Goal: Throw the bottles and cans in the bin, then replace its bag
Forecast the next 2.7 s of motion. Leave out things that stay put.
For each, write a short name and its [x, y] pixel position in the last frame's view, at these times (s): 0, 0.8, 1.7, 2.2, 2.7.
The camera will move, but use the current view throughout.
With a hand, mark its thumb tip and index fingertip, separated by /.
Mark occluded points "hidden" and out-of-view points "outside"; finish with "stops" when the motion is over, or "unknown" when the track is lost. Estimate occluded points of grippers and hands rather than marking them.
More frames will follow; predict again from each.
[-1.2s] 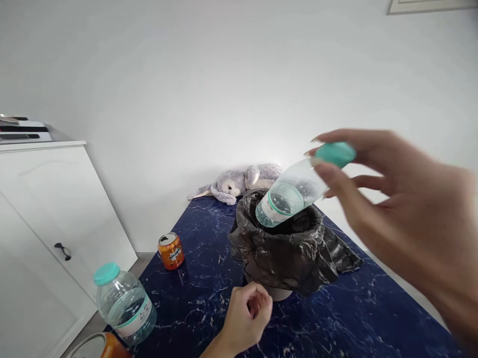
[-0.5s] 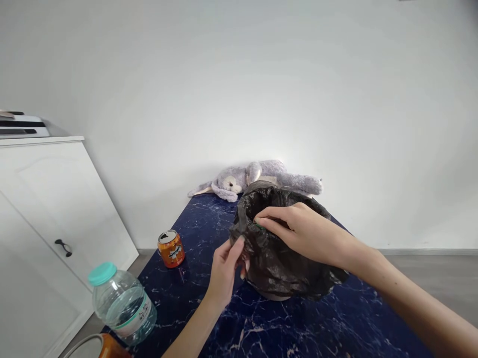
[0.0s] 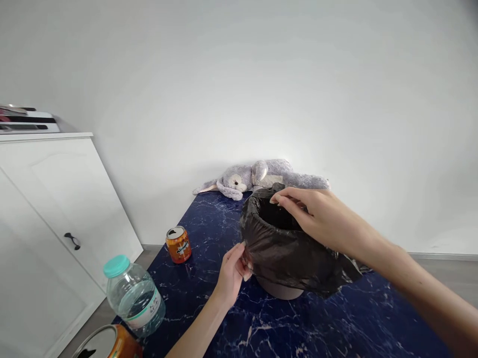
clear plastic bottle with teal cap: [136, 296] [136, 296] [136, 296] [146, 289] hidden
left hand: [246, 244]/[250, 258] [252, 249]/[257, 266] unknown
right hand: [279, 198]/[271, 203] [250, 180]/[266, 197] [106, 292]/[101, 253] [142, 278]/[130, 267] unknown

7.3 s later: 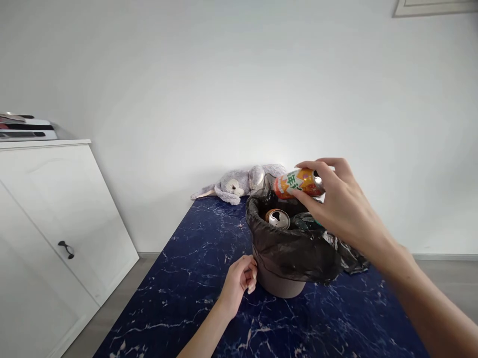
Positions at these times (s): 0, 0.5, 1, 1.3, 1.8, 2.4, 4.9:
orange soda can: [299, 183] [301, 199] [301, 199] [301, 199] [301, 199] [301, 199] hidden
black trash bag liner: [293, 247] [293, 247] [297, 244] [296, 240] [294, 237] [294, 235] [301, 227]
left hand: [251, 254]/[256, 267] [252, 253]/[255, 268] [239, 193]/[253, 206] [258, 192]/[250, 202] [255, 186]/[243, 187] [252, 176]/[237, 182] [257, 208]/[253, 199]
right hand: [296, 189]/[298, 166] [321, 175]/[318, 179] [316, 189]/[301, 198] [317, 186]/[310, 186] [316, 190]/[304, 195] [317, 190]/[308, 197] [338, 187]/[313, 188]

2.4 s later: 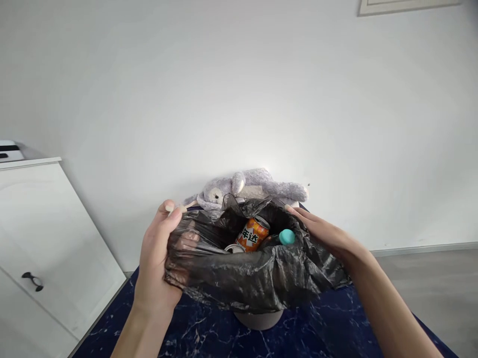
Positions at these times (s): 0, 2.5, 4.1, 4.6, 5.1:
black trash bag liner: [250, 271] [262, 257] [277, 254] [272, 308] [279, 307]
left hand: [185, 207]/[173, 213] [210, 238]/[212, 223] [187, 206]/[203, 205] [167, 225]/[189, 264] [284, 328]/[301, 308]
right hand: [285, 206]/[282, 211] [303, 204]/[280, 204] [339, 178]/[338, 180] unknown

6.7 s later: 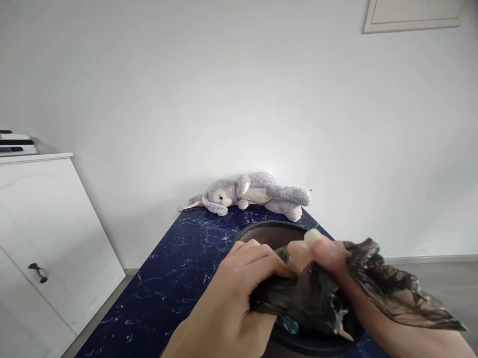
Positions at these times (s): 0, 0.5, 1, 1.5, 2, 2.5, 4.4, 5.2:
black trash bag liner: [314, 296] [291, 293] [293, 286] [277, 287] [268, 288] [270, 290] [265, 284] [335, 195]
brown plastic waste bin: [284, 268] [284, 268] [284, 268] [284, 268] [284, 268] [284, 268] [284, 268] [279, 336]
left hand: [275, 291]/[299, 298] [257, 263]/[270, 284] [312, 338]/[294, 306] [281, 251]/[283, 274] [255, 227]/[256, 238] [245, 220]/[243, 234] [252, 229]/[265, 233] [233, 226]/[230, 208]

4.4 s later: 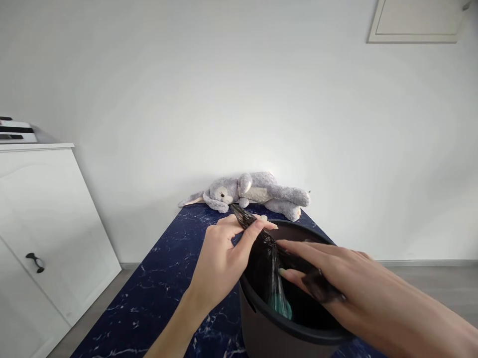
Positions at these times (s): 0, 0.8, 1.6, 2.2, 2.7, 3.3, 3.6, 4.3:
black trash bag liner: [270, 273] [336, 195] hidden hidden [402, 333] stops
brown plastic waste bin: [288, 323] [287, 312] [254, 268] [240, 259] stops
folded black trash bag: hidden hidden [321, 257] [321, 257] [321, 257] [321, 257] [304, 255] [294, 259]
left hand: [266, 219]/[276, 225] [246, 217]/[239, 202] [221, 227]/[226, 199] [211, 221]/[213, 195] [308, 326]/[314, 344] [248, 335]/outside [249, 332]/[253, 357] [247, 325]/[252, 350]
right hand: [295, 268]/[271, 246] [387, 132]/[361, 155] unknown

